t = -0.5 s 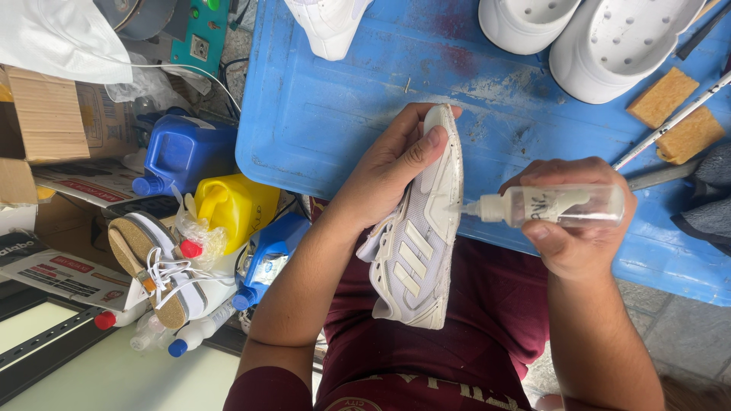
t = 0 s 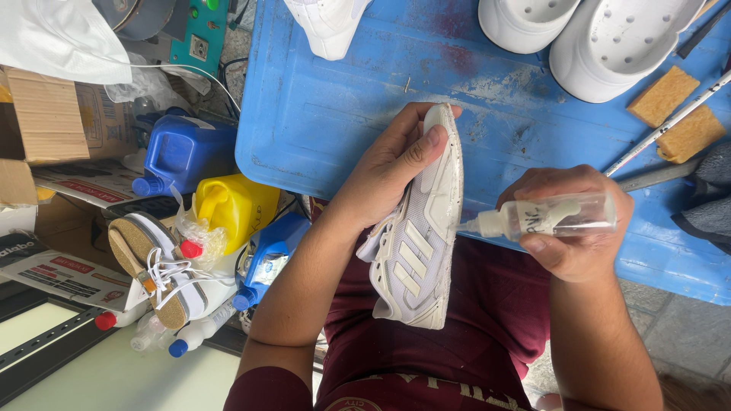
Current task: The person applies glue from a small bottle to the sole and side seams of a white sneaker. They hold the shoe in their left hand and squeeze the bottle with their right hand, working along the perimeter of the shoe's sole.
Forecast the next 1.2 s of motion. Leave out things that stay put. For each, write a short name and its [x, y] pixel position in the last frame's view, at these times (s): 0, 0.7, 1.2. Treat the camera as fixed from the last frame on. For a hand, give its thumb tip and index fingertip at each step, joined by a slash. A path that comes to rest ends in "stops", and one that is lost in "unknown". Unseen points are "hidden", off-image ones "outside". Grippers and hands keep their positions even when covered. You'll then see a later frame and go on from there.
small clear glue bottle: [548, 218] [563, 184] [555, 179]
left hand: [438, 132]/[459, 115] [440, 134]/[459, 115] [437, 116]/[451, 104]
right hand: [525, 236]/[534, 201] [542, 197]/[554, 164] [544, 205]/[563, 157]

